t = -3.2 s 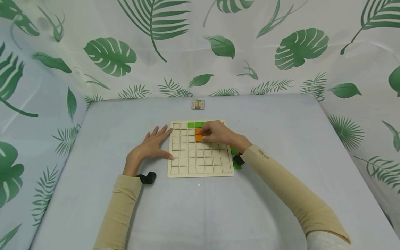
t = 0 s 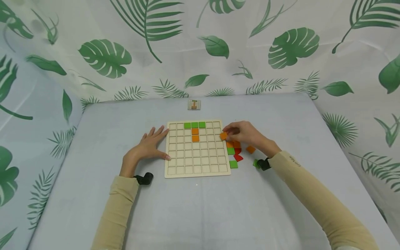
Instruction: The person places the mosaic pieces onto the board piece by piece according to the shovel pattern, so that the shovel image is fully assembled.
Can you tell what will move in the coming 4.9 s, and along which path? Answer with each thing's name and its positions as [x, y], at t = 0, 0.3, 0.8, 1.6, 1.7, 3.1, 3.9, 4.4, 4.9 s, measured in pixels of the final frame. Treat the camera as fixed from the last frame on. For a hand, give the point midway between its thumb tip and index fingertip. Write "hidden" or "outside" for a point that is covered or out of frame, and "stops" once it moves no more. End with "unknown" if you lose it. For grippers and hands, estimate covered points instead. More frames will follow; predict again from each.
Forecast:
orange square mosaic tile: [223, 136] [220, 137] [216, 138] [208, 140] [207, 140] [196, 144] stops
right hand: [231, 135] [229, 137] [224, 138] [215, 140] [215, 140] [203, 145] [204, 145] [207, 145] [215, 145]

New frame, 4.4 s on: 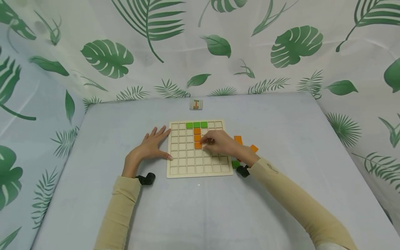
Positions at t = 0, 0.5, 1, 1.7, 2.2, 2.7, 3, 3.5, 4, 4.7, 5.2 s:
orange square mosaic tile: [232, 144] [232, 144] [232, 144] [232, 144] [232, 144] [232, 143] [231, 143] [228, 141] [223, 143] [214, 144] [209, 148]
right hand: [209, 145] [217, 145] [227, 144] [235, 144] [237, 145] [236, 143] [236, 141] [236, 140] [231, 143] [222, 145] [217, 148]

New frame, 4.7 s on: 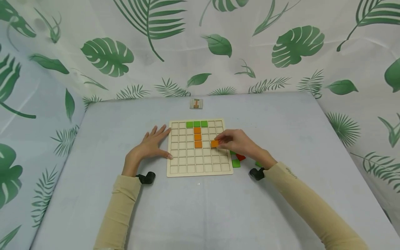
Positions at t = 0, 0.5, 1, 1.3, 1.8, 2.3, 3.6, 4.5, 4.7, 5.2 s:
orange square mosaic tile: [214, 144] [209, 147] [203, 150] [200, 151] stops
right hand: [223, 144] [217, 147] [210, 150] [207, 151] [206, 152] [206, 152] [233, 142] [244, 138] stops

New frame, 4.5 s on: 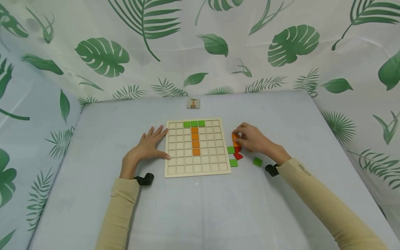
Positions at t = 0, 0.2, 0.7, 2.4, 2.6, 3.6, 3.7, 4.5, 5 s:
orange square mosaic tile: [235, 138] [235, 138] [235, 138] [218, 144] [217, 145] [208, 150] [206, 150] stops
right hand: [241, 137] [241, 138] [241, 137] [227, 145] [225, 146] [216, 150] [215, 150] stops

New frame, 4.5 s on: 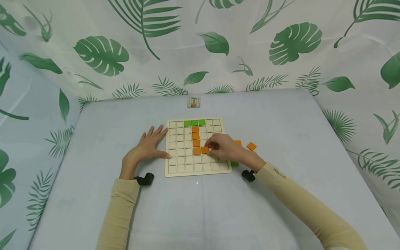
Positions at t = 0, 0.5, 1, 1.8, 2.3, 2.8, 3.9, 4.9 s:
orange square mosaic tile: [238, 142] [238, 142] [238, 142] [238, 142] [238, 142] [238, 143] [228, 140] [212, 146]
right hand: [213, 151] [213, 151] [218, 146] [234, 144] [242, 143] [243, 143] [235, 140] [221, 145]

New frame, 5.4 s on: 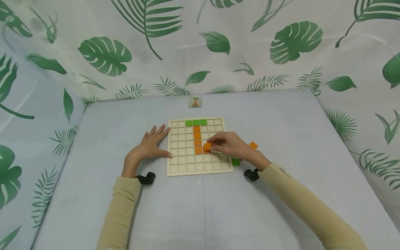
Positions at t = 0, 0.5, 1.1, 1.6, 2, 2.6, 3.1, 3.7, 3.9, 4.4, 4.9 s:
orange square mosaic tile: [208, 147] [201, 146] [193, 148] stops
right hand: [215, 146] [209, 147] [200, 149] [197, 150] [197, 150] [198, 150] [200, 149] [211, 149] [215, 148] [224, 147] [235, 147]

